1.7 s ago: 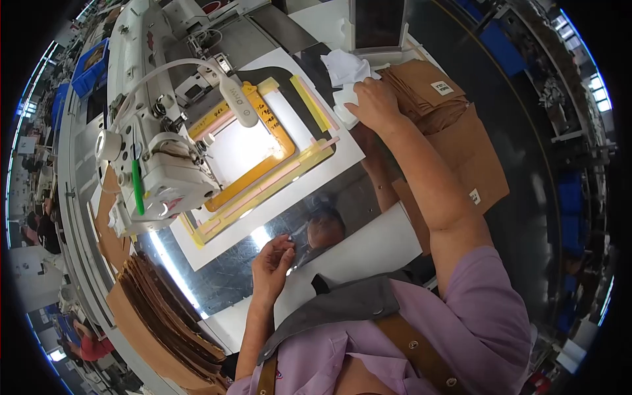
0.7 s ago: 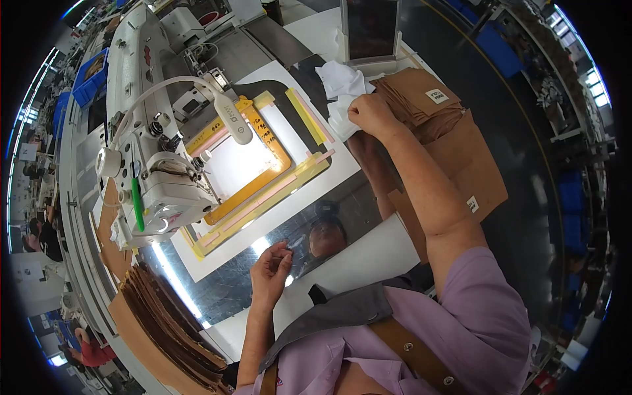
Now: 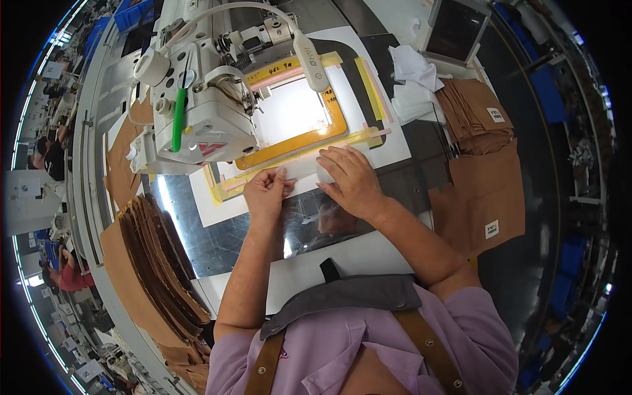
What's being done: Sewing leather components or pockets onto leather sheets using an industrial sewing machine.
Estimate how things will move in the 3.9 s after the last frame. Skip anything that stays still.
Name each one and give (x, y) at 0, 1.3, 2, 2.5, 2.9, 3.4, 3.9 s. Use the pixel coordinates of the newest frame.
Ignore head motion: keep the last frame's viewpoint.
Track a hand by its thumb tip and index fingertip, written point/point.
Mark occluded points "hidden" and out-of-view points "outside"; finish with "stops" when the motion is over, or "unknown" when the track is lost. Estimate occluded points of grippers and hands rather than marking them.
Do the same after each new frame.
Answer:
thin white backing sheet: (303, 170) (288, 121) stops
large brown fabric panel: (130, 286) (130, 286) (130, 286) (130, 286) (136, 283) (129, 270) (291, 224)
left hand: (284, 169)/(286, 174) (300, 184)/(269, 154) (302, 169)/(267, 144) (213, 227)/(186, 214) (162, 308)/(159, 307) (130, 293)/(131, 293) (308, 280)/(304, 270)
right hand: (322, 186)/(320, 163) (313, 174)/(322, 141) (329, 155)/(330, 121) (329, 146)/(340, 119) (346, 138)/(363, 111) (346, 203)/(344, 182) (372, 161)/(358, 155)

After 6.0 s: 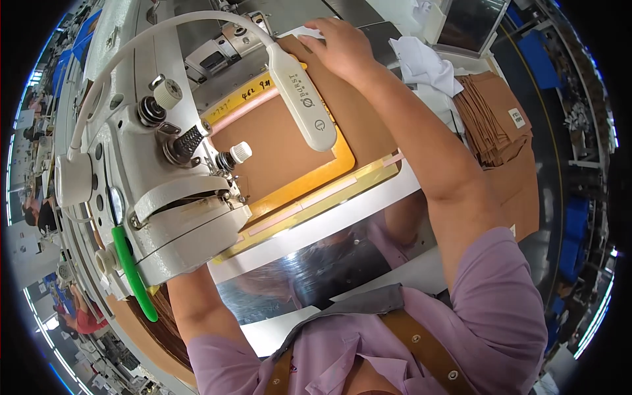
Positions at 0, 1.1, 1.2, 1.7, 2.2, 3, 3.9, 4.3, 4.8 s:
large brown fabric panel: (291, 143) (290, 144) (278, 154) (281, 157) (273, 149) (273, 145) (288, 146) (361, 146) (361, 146)
small brown pocket piece with white label: (501, 106) (501, 106) (501, 106) (501, 106) (501, 106) (501, 106) (501, 106) (502, 108) (356, 208)
left hand: (191, 203)/(180, 194) (259, 238)/(221, 218) (258, 238)/(220, 218) (256, 239)/(222, 220) (244, 240)/(219, 225) (237, 241)/(216, 226) (220, 242)/(200, 229) (218, 243)/(192, 231) (303, 225)/(299, 205)
right hand: (305, 40)/(311, 26) (389, 170)/(391, 136) (389, 168)/(387, 136) (391, 160)/(389, 129) (380, 165)/(379, 134) (379, 167)/(377, 138) (396, 167)/(402, 147) (496, 129)/(502, 119) (366, 266)/(366, 256)

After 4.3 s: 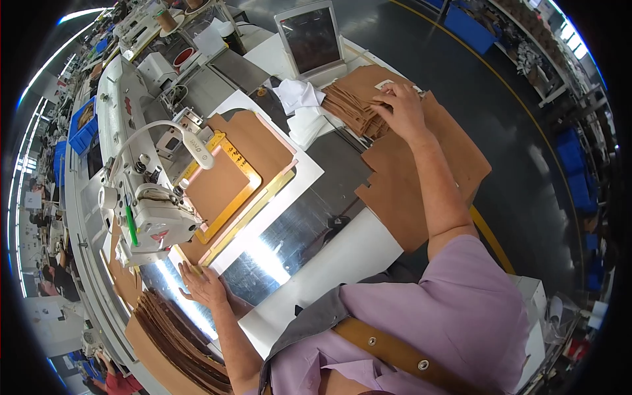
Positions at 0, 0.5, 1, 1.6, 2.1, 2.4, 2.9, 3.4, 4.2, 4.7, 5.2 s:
small brown pocket piece with white label: (373, 87) (270, 208) (259, 231) (223, 199) (221, 201) (220, 199) (221, 200) (220, 201) (219, 201) (215, 196) (220, 192)
left hand: (203, 269)/(184, 263) (246, 233)/(246, 223) (234, 248)/(228, 237) (192, 198)/(185, 189) (187, 207)/(183, 209) (189, 206)/(184, 208) (188, 204)/(182, 203) (185, 198)/(180, 201) (190, 225)/(186, 215) (214, 244)/(210, 235) (223, 238)/(212, 228)
right hand: (373, 106)/(376, 95) (283, 244)/(277, 234) (247, 211)/(247, 205) (206, 175)/(204, 172) (222, 158)/(223, 156) (225, 152)/(226, 150) (226, 150)/(229, 149) (226, 153)/(228, 150) (205, 211)/(195, 198) (209, 217)/(192, 196) (212, 217)/(196, 195)

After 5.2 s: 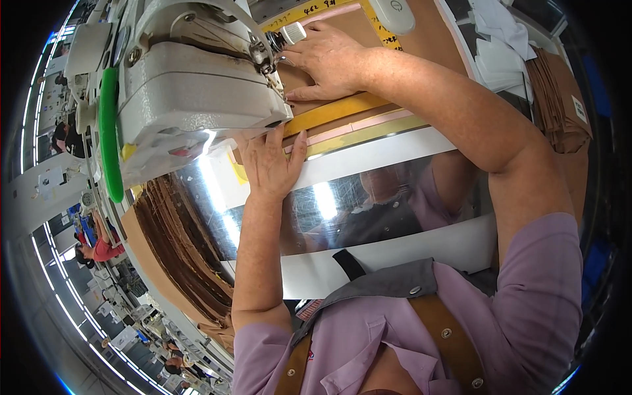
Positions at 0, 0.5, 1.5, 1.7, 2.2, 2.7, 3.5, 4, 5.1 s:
left hand: (300, 135)/(288, 114) (303, 137)/(289, 111) (314, 141)/(293, 114) (326, 140)/(301, 111) (334, 136)/(307, 105) (332, 137)/(293, 112) (327, 136)/(291, 114) (340, 135)/(299, 109) (343, 132)/(306, 104)

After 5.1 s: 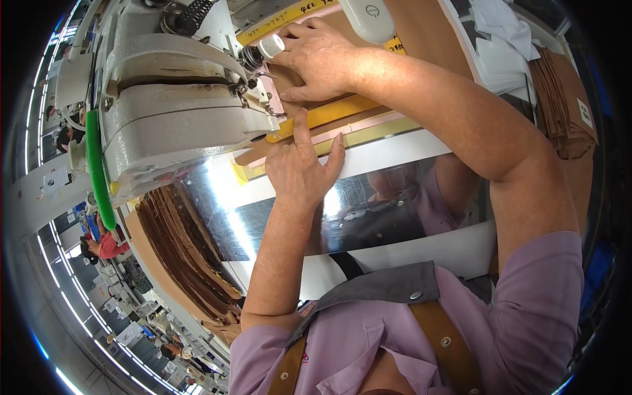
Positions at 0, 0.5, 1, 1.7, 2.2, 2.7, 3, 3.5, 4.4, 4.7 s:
large brown fabric panel: (430, 39) (430, 39) (438, 60) (443, 94) (444, 97) (358, 133) (353, 131) (343, 134) (326, 139) (311, 141)
small brown pocket piece with white label: (326, 64) (327, 72) (337, 99) (348, 129) (349, 136) (350, 137) (346, 136) (345, 140) (325, 146) (312, 147)
left hand: (336, 138)/(299, 110) (322, 151)/(293, 124) (326, 180)/(301, 147) (335, 217)/(311, 182) (329, 179)/(313, 147) (327, 163)/(312, 122) (326, 168)/(319, 124) (324, 166)/(318, 124) (303, 171)/(292, 131) (290, 175)/(278, 133)
right hand: (285, 93)/(272, 57) (287, 96)/(275, 66) (301, 108)/(284, 85) (318, 147)/(300, 117) (325, 153)/(304, 122) (367, 150)/(365, 104) (363, 154)/(361, 106) (366, 153)/(359, 106) (348, 158)/(339, 112) (340, 157)/(336, 110)

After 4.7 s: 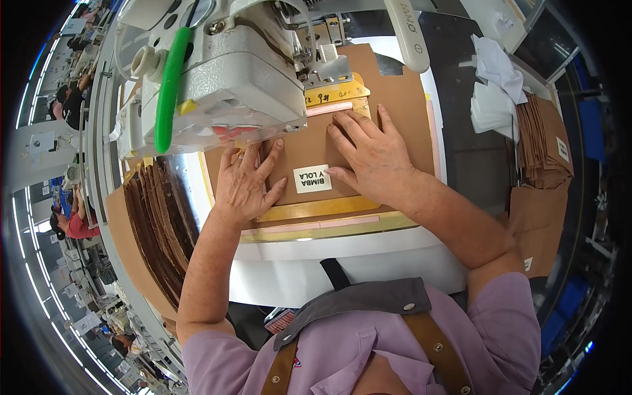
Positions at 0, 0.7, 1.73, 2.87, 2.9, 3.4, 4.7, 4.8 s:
large brown fabric panel: (311, 148) (284, 159) (252, 167) (264, 167) (264, 167) (262, 170) (256, 132) (257, 128)
small brown pocket piece with white label: (306, 158) (280, 166) (265, 160) (257, 169) (255, 169) (253, 169) (248, 138) (248, 135)
left hand: (281, 181)/(277, 141) (258, 182)/(250, 145) (314, 151)/(311, 126) (303, 166)/(300, 139) (302, 167)/(299, 140) (299, 170)/(298, 139) (304, 166)/(293, 134) (301, 164)/(293, 132)
right hand: (330, 170)/(334, 127) (316, 173)/(321, 134) (325, 164)/(312, 138) (323, 212)/(315, 198) (322, 212)/(314, 198) (319, 209)/(310, 196) (313, 156)/(310, 136) (312, 151)/(310, 130)

